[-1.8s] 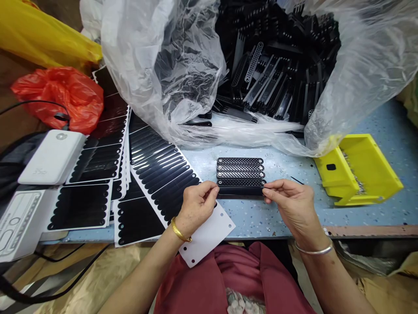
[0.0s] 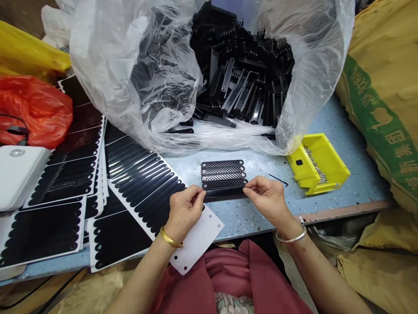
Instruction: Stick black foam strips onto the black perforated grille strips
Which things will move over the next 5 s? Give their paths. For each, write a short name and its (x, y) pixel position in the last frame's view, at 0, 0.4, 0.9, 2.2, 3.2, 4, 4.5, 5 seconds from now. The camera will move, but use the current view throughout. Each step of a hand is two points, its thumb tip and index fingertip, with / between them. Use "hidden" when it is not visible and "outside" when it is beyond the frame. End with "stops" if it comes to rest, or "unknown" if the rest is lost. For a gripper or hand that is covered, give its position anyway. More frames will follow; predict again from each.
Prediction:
left hand: (205, 192)/(206, 197) (205, 192)/(206, 198) (204, 193)/(204, 197) (228, 212)/(241, 200) (229, 217)/(243, 204) (228, 221)/(242, 203) (177, 219)/(178, 206) (168, 257)/(170, 254)
right hand: (244, 188)/(245, 190) (244, 189)/(244, 191) (245, 189)/(244, 192) (251, 186)/(249, 186) (246, 184)/(246, 191) (240, 188)/(243, 194) (245, 186)/(245, 195) (233, 221)/(229, 225)

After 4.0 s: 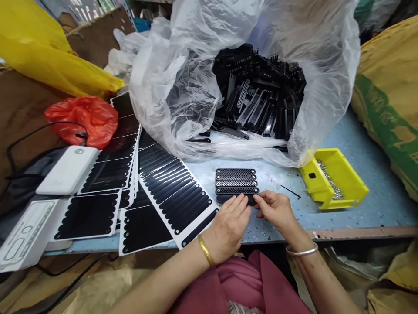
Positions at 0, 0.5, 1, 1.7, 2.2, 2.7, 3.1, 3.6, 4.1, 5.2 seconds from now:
black foam strip: hidden hidden hidden (192, 220) (190, 215) (186, 224) (251, 208) (248, 201) (245, 200) (236, 193)
white backing sheet of foam strips: (176, 192) (176, 192) (176, 192) (173, 198) (171, 197) (167, 197) (171, 192) (170, 188) stops
left hand: (239, 224)/(253, 208) (195, 215)/(196, 204) (183, 249)/(184, 249) (175, 234)/(181, 238) (173, 231)/(176, 238) (170, 234)/(173, 241) (165, 235)/(167, 236) (212, 196)/(215, 202) (229, 200)/(226, 207) (216, 195)/(218, 190)
right hand: (252, 194)/(254, 200) (256, 193)/(256, 201) (244, 223)/(240, 226) (202, 235)/(199, 232) (173, 235)/(182, 233) (192, 219)/(192, 226) (278, 210)/(276, 205) (280, 209)/(278, 200) (265, 201)/(265, 200) (255, 191)/(259, 192)

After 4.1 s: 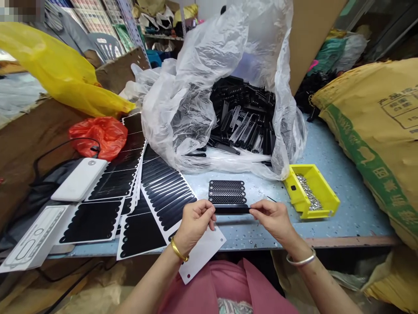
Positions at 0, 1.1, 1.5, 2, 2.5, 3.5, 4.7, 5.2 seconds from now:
black foam strip: (232, 207) (226, 202) stops
left hand: (218, 207)/(216, 213) (209, 204)/(211, 199) (208, 203)/(211, 199) (209, 203)/(211, 200) (208, 202)/(211, 199) (214, 197)/(211, 202) stops
right hand: (249, 209)/(250, 209) (241, 200)/(246, 201) (240, 199)/(244, 201) stops

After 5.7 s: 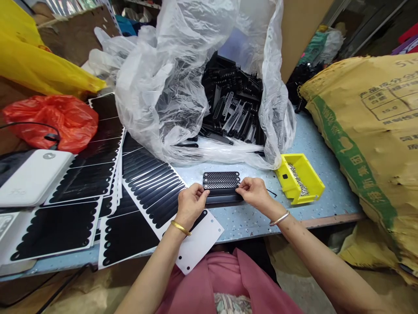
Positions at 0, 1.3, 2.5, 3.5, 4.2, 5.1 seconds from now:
black foam strip: hidden hidden hidden (180, 229) (186, 227) (241, 193)
white backing sheet of foam strips: (156, 189) (156, 189) (156, 189) (162, 210) (167, 210) (167, 202)
left hand: (208, 190)/(205, 195) (209, 190)/(205, 195) (235, 215)/(245, 195) (179, 269)/(179, 275) (168, 239)/(170, 243) (157, 238)/(158, 238)
right hand: (237, 189)/(238, 191) (237, 188)/(241, 191) (240, 188)/(243, 199) (186, 230)/(182, 226) (183, 236)/(182, 228) (261, 194)/(259, 188)

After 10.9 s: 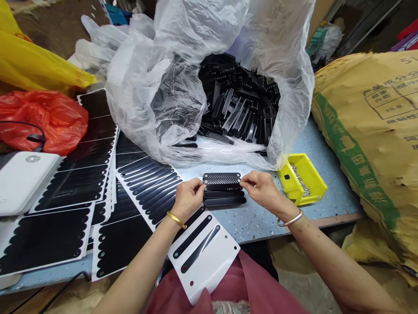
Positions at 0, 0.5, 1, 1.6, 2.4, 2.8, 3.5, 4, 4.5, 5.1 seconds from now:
left hand: (205, 185)/(205, 191) (205, 184)/(205, 191) (206, 184)/(205, 191) (206, 185)/(205, 191) (206, 185)/(205, 191) (206, 185)/(206, 191) (210, 191)/(214, 190) (234, 204)/(238, 187) (206, 198)/(212, 184) (206, 186)/(207, 192)
right hand: (243, 182)/(240, 186) (239, 183)/(243, 179) (239, 184)/(243, 181) (239, 184)/(243, 181) (238, 184)/(243, 182) (239, 180)/(244, 183) (240, 183)/(243, 192) (240, 184)/(245, 194) (242, 184)/(246, 194) (233, 183)/(246, 194)

